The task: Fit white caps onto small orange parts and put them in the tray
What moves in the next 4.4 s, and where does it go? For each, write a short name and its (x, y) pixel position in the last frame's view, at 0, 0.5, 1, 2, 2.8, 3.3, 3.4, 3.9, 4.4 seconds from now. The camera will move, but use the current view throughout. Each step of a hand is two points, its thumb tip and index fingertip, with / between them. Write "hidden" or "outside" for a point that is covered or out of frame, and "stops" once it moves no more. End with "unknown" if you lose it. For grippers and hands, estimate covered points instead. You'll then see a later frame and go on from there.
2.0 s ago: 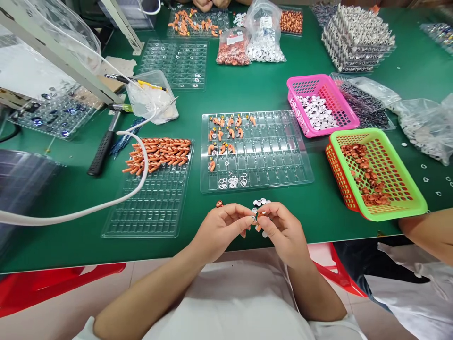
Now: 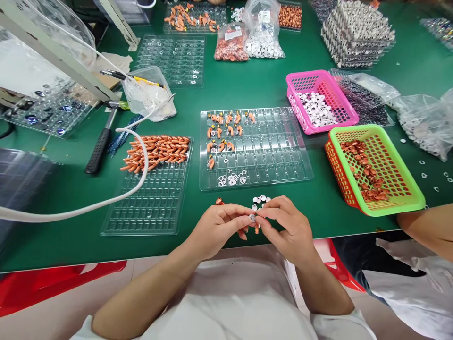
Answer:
small curved orange part: (256, 225) (254, 231) (253, 237) (259, 214) (262, 221) (257, 222) (256, 221) (250, 215) (257, 210)
small round white cap: (253, 217) (253, 221) (251, 225) (254, 210) (253, 227) (254, 236) (254, 237) (257, 227) (260, 219)
left hand: (255, 219)/(260, 219) (257, 221)/(260, 225) (253, 226)/(252, 227) (250, 211)/(255, 212) (253, 213)/(260, 212) (260, 233)/(263, 222) (261, 231)/(262, 223) (251, 218)/(257, 218) (262, 215)/(257, 209)
right hand: (262, 218)/(255, 217) (258, 223)/(255, 226) (257, 228)/(253, 233) (259, 219)/(256, 215) (266, 224)/(259, 217) (263, 227)/(264, 219) (263, 224)/(263, 218) (259, 222)/(253, 218) (265, 214)/(261, 212)

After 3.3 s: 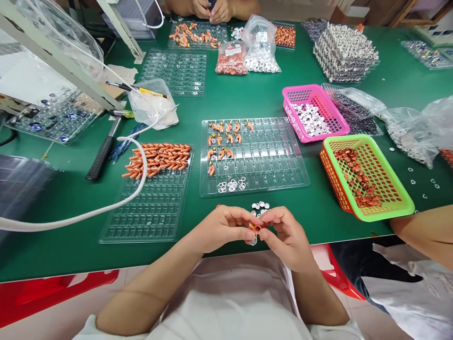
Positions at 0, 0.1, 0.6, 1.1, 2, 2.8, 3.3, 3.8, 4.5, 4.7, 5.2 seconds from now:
small curved orange part: (256, 228) (255, 227) (250, 221) (257, 216) (257, 216) (253, 217) (253, 220) (251, 225) (250, 217) stops
small round white cap: (253, 241) (254, 242) (257, 233) (260, 224) (257, 224) (255, 227) stops
left hand: (260, 237)/(263, 227) (260, 237)/(261, 228) (251, 224)/(256, 224) (261, 220)/(256, 215) (260, 221)/(261, 213) (255, 220)/(257, 217) (251, 222)/(256, 218) (248, 227)/(254, 223) (254, 220)/(251, 217) (256, 222)/(255, 219) (253, 224)/(255, 218)
right hand: (263, 232)/(263, 224) (262, 230)/(263, 224) (258, 228)/(252, 223) (264, 219)/(260, 218) (262, 219)/(262, 222) (260, 221)/(254, 220) (256, 220)/(257, 223) (254, 223)/(255, 229) (257, 220)/(255, 218) stops

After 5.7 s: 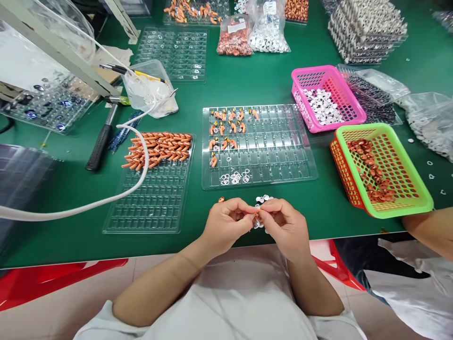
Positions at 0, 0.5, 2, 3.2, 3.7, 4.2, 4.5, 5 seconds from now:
small curved orange part: (256, 215) (258, 217) (260, 207) (260, 219) (265, 219) (260, 233) (256, 232) (272, 226)
small round white cap: (256, 224) (257, 225) (261, 214) (254, 226) (256, 219) (250, 229) (247, 227) (262, 224)
left hand: (255, 219)/(256, 216) (259, 221)/(261, 217) (255, 209)/(260, 203) (258, 219)/(254, 215) (254, 223)/(257, 219) (245, 233)/(253, 226) (242, 232)/(249, 224) (233, 205)/(236, 203)
right hand: (262, 214)/(262, 213) (264, 216)/(265, 215) (264, 221)/(263, 215) (263, 222)/(256, 217) (263, 224)/(259, 218) (257, 233)/(257, 237) (254, 230)/(253, 234) (269, 224)/(270, 230)

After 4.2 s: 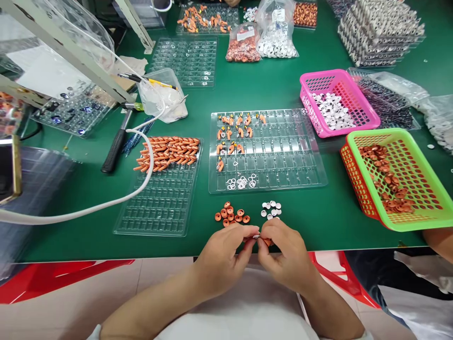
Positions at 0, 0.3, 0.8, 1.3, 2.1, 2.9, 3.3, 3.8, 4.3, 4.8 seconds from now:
small curved orange part: (267, 242) (262, 239) (279, 234) (278, 233) (278, 224) hidden hidden hidden hidden (271, 225)
small round white cap: (256, 236) (253, 234) (269, 231) (269, 231) (271, 223) (264, 222) (264, 224) stops
round orange cap: hidden hidden (242, 211) (250, 211) (260, 219) (262, 223) stops
left hand: (252, 241)/(260, 233) (248, 239)/(256, 231) (240, 210)/(242, 209) (247, 208)/(249, 209) (260, 224)/(266, 219) (260, 226)/(266, 222) (261, 225)/(266, 223) (259, 226)/(265, 225) (260, 228)/(265, 226) (260, 230)/(265, 223)
right hand: (263, 241)/(263, 246) (260, 237)/(259, 242) (276, 232)/(277, 238) (273, 233)/(274, 238) (275, 225)/(276, 231) (269, 224)/(273, 231) (269, 223)/(272, 231) (269, 226)/(274, 235) (268, 227)/(273, 235) (265, 225)/(268, 228)

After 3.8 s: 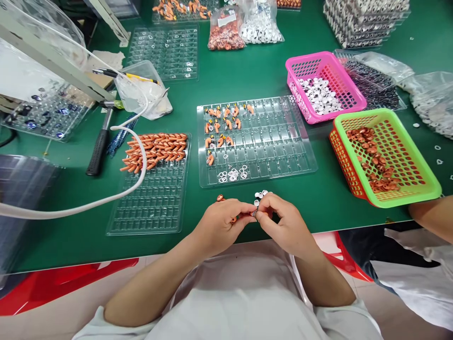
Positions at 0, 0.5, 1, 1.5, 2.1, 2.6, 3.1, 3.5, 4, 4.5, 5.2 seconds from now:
small curved orange part: hidden hidden (262, 212) (257, 210) (256, 211) (255, 214) (257, 210) (255, 211) (255, 211) (260, 213) (254, 228)
left hand: (251, 215)/(257, 213) (252, 216)/(256, 214) (252, 219)/(257, 211) (252, 213)/(249, 212) (250, 215)/(256, 215) (244, 217)/(253, 222) (253, 214)/(260, 215) (249, 212)/(257, 215) (251, 214)/(259, 216) (251, 217)/(254, 210) (249, 219)/(260, 209)
right hand: (260, 214)/(266, 221) (259, 215)/(264, 222) (257, 213)/(260, 216) (258, 213)/(256, 207) (258, 212)/(255, 211) (256, 217)/(254, 216) (260, 212)/(257, 212) (257, 214)/(255, 212) (259, 212)/(257, 211) (261, 212)/(259, 209) (257, 217)/(252, 224)

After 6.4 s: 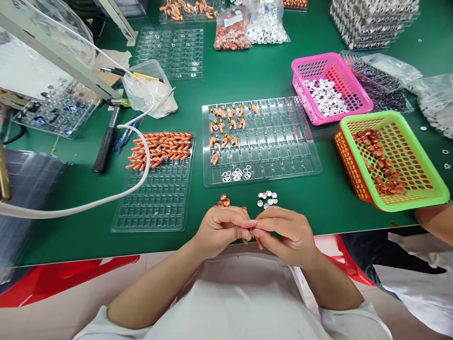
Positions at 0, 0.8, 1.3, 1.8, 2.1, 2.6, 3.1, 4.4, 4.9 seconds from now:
small curved orange part: (259, 242) (264, 212) (262, 211) (259, 211) (259, 214) (260, 209) (260, 211) (259, 218) (256, 212)
small round white cap: hidden (253, 211) (254, 211) (253, 214) (252, 215) (253, 211) (252, 211) (261, 229) (259, 219)
round orange cap: hidden (252, 212) (254, 212) (252, 215) (252, 216) (253, 212) (252, 212) (261, 230) hidden
left hand: (253, 231)/(258, 228) (252, 215)/(255, 211) (259, 215)/(259, 210) (253, 214)/(256, 212) (250, 215)/(255, 214) (253, 211)/(257, 210) (249, 214)/(254, 212) (259, 222)/(265, 218) (259, 215)/(261, 210)
right hand: (257, 231)/(248, 236) (262, 219)/(257, 209) (263, 216)/(259, 211) (260, 216)/(256, 213) (260, 218)/(255, 215) (263, 215)/(260, 205) (264, 214)/(259, 207) (266, 216)/(263, 214) (265, 226)/(256, 222)

